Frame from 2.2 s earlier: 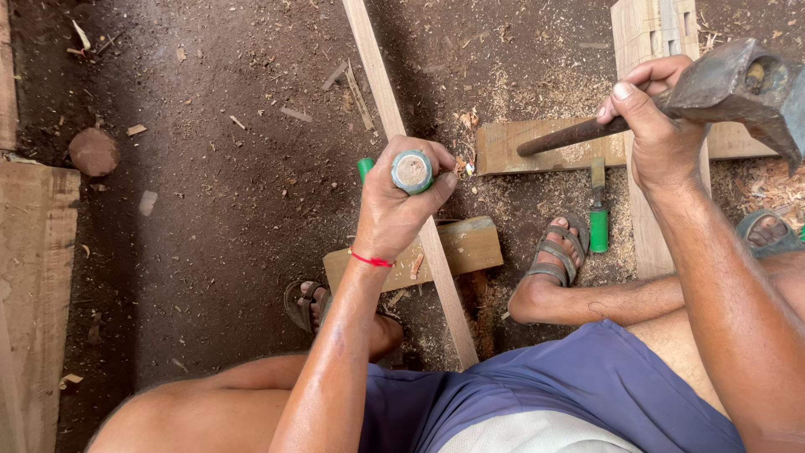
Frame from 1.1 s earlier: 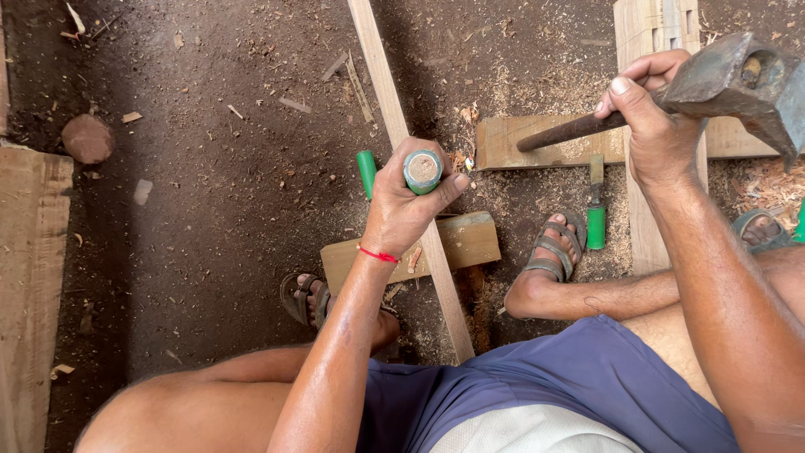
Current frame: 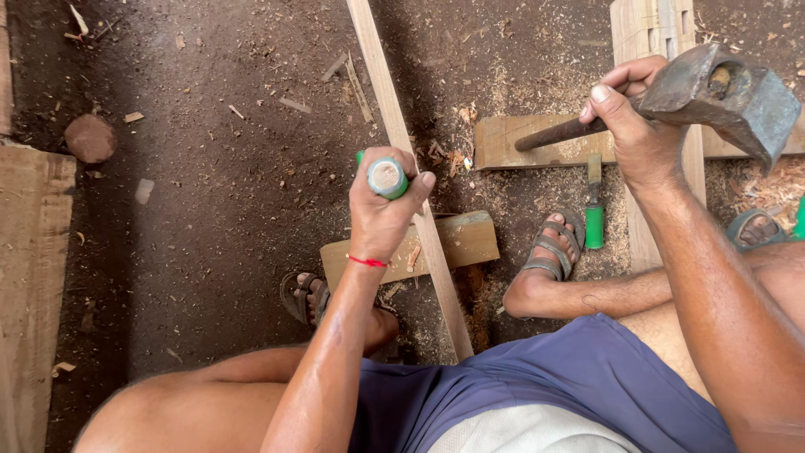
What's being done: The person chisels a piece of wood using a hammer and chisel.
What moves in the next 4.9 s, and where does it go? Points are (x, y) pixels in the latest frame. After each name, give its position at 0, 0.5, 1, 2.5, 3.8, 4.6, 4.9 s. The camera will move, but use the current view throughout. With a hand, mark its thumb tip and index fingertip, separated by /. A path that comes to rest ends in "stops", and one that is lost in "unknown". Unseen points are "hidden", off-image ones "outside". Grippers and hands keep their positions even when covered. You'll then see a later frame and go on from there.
green-handled chisel with metal ring: (389, 180) (400, 178) (452, 191) (436, 215) (430, 171) (407, 177) (407, 176)
adze-shaped hammer with dark handle: (673, 101) (669, 97) (665, 98) (568, 142) (616, 138) (650, 106) (641, 107)
left hand: (432, 179)/(410, 171) (444, 178)/(421, 170) (479, 196)/(461, 177) (466, 228)/(455, 208) (484, 190)/(455, 184) (452, 180)/(429, 178) (450, 174)/(430, 175)
right hand: (602, 92)/(613, 89) (599, 91)/(612, 85) (592, 88)/(604, 86) (522, 186)/(519, 163) (537, 131)/(557, 128) (564, 102)/(586, 99) (560, 107)/(579, 101)

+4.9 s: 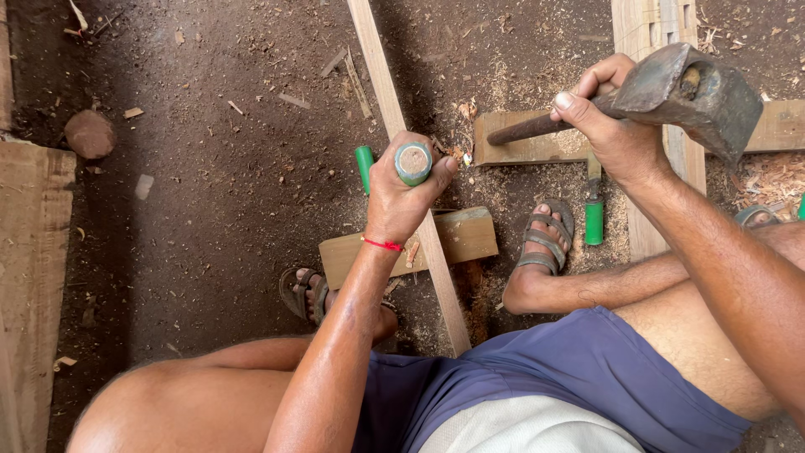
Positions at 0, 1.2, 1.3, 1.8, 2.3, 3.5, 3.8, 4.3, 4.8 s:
green-handled chisel with metal ring: (413, 164) (434, 185) (437, 188) (440, 197) (439, 199) (416, 161) (409, 150) (420, 165) (418, 164)
adze-shaped hammer with dark handle: (644, 98) (618, 133) (620, 148) (637, 196) (640, 182) (517, 220) (633, 134) (654, 78) (651, 77)
left hand: (455, 162)/(435, 163) (471, 183)/(452, 174) (470, 189)/(452, 178) (466, 202)/(453, 178) (471, 204)/(457, 183) (455, 220)/(449, 196) (462, 150)/(437, 152) (465, 168)/(441, 164) (466, 166)/(441, 162)
right hand: (564, 97)/(583, 92) (517, 138)/(528, 130) (510, 164)/(510, 143) (502, 229)/(498, 169) (502, 207)/(498, 165) (487, 201)/(492, 194) (529, 126)/(554, 126) (577, 78)/(604, 75) (573, 79)/(599, 76)

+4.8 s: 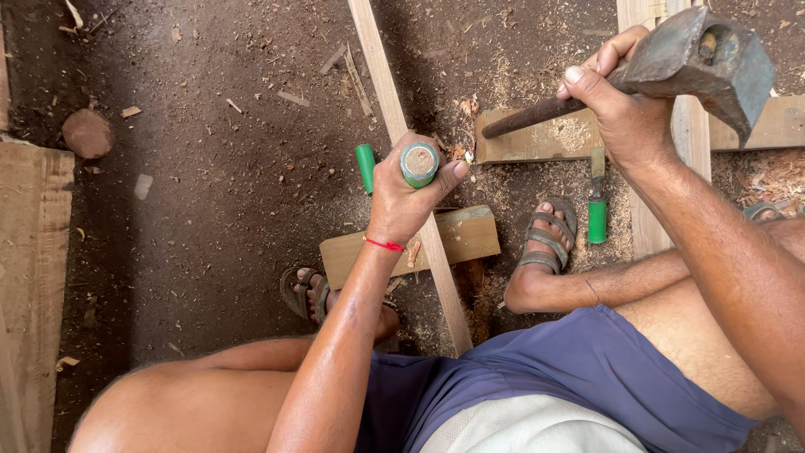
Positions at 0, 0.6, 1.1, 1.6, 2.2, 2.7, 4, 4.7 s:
green-handled chisel with metal ring: (419, 164) (427, 160) (410, 167) (427, 183) (420, 192) (426, 200) hidden (425, 191)
adze-shaped hammer with dark handle: (657, 76) (649, 80) (643, 93) (557, 192) (543, 206) (527, 191) (564, 202) (524, 223)
left hand: (467, 166)/(442, 162) (473, 163)/(449, 160) (459, 171)/(436, 165) (466, 190)/(447, 175) (465, 195)/(453, 173) (469, 215)/(452, 190) (467, 217)/(458, 187) (449, 202)/(439, 194)
right hand: (577, 78)/(604, 74) (568, 80)/(597, 78) (559, 88)/(585, 89) (512, 203)/(508, 172) (509, 239)/(509, 195) (512, 219)/(484, 176) (494, 209)/(492, 188) (502, 245)/(496, 206)

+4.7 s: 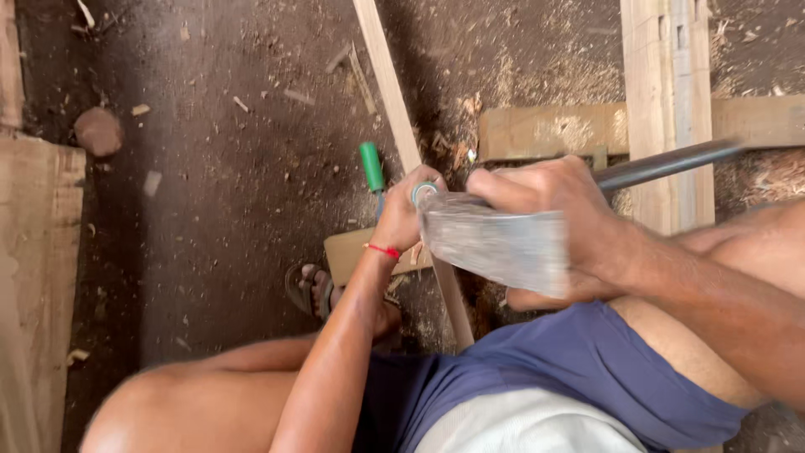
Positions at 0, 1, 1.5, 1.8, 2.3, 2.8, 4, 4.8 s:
green-handled chisel with metal ring: (425, 195) (393, 160) (384, 183) (388, 186) (425, 194) hidden (405, 159) (448, 171)
adze-shaped hammer with dark handle: (522, 226) (625, 92) (622, 96) (617, 99) (574, 174) (500, 180) (608, 125) (639, 87)
left hand: (450, 206)/(440, 197) (446, 162)/(419, 164) (428, 176)/(406, 182) (432, 182)/(411, 186) (460, 194)/(451, 178) (465, 205)/(454, 190) (451, 166)/(429, 165) (483, 180)/(465, 165)
right hand: (501, 248)/(494, 210) (562, 95)/(592, 92) (548, 102)/(575, 97) (540, 106)/(567, 101) (511, 176)/(495, 156) (478, 217)/(479, 186) (513, 125)/(538, 121) (593, 78)/(614, 83)

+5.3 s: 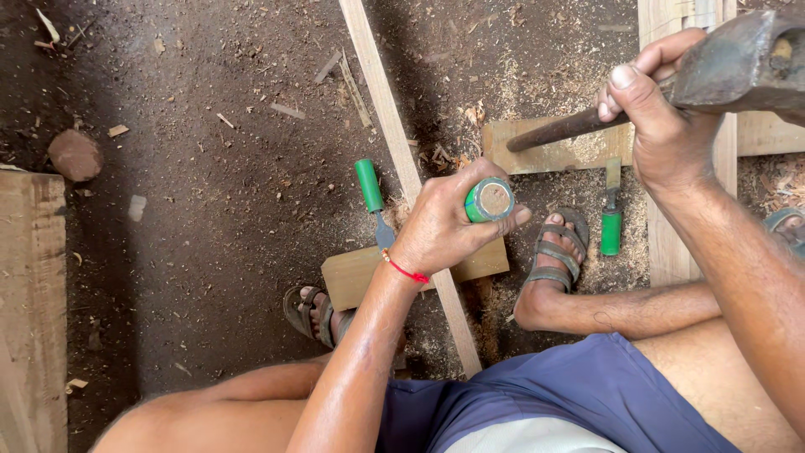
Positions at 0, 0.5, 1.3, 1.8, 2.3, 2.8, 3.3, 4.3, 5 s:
green-handled chisel with metal ring: (487, 201) (492, 206) (495, 212) (453, 220) (450, 210) (448, 202) (426, 186) (355, 245) (367, 248)
adze-shaped hammer with dark handle: (698, 78) (710, 82) (736, 117) (577, 206) (577, 240) (637, 170) (667, 66) (686, 55) (647, 85)
left hand: (526, 218)/(502, 192) (530, 222)/(507, 197) (515, 229)/(509, 199) (487, 238)/(495, 191) (480, 245)/(468, 221) (482, 200)/(456, 196) (482, 189)/(453, 181) (350, 241)/(325, 239) (371, 243)/(348, 242)
right hand: (623, 74)/(646, 74) (621, 73)/(642, 78) (585, 160)/(603, 151) (527, 220)/(519, 199) (499, 259)/(506, 239) (503, 171)/(525, 162) (574, 68)/(602, 67) (601, 51)/(629, 51) (509, 109)/(531, 100)

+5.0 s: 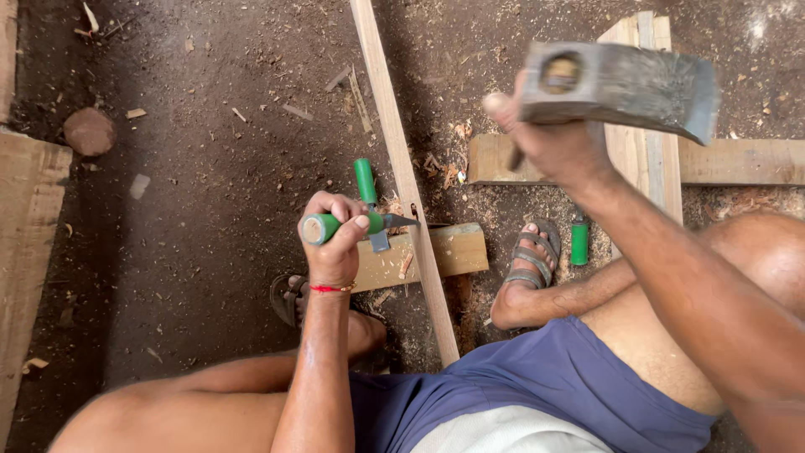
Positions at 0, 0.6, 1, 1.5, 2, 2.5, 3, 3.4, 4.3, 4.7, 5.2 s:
green-handled chisel with metal ring: (357, 224) hidden hidden hidden hidden (423, 193) (378, 146) (436, 227) (427, 228) stops
adze-shaped hammer with dark handle: (597, 93) (379, 203) (432, 225) (455, 200) (504, 202) (553, 215) (580, 135) (636, 96) (630, 82) stops
left hand: (361, 220)/(340, 217) (394, 227)/(368, 197) (408, 212)/(392, 191) (429, 209)/(421, 192) (442, 204)/(434, 186) (449, 190)/(437, 187) (405, 180)/(392, 122) (458, 248)/(457, 233) (462, 270)/(460, 249) stops
right hand: (488, 105)/(507, 101) (392, 188)/(394, 190) (392, 214)/(405, 199) (457, 205)/(453, 201) (450, 215)/(461, 208) (481, 206)/(501, 193) (523, 142)/(534, 145) (572, 83)/(578, 91) (591, 72)/(602, 86) stops

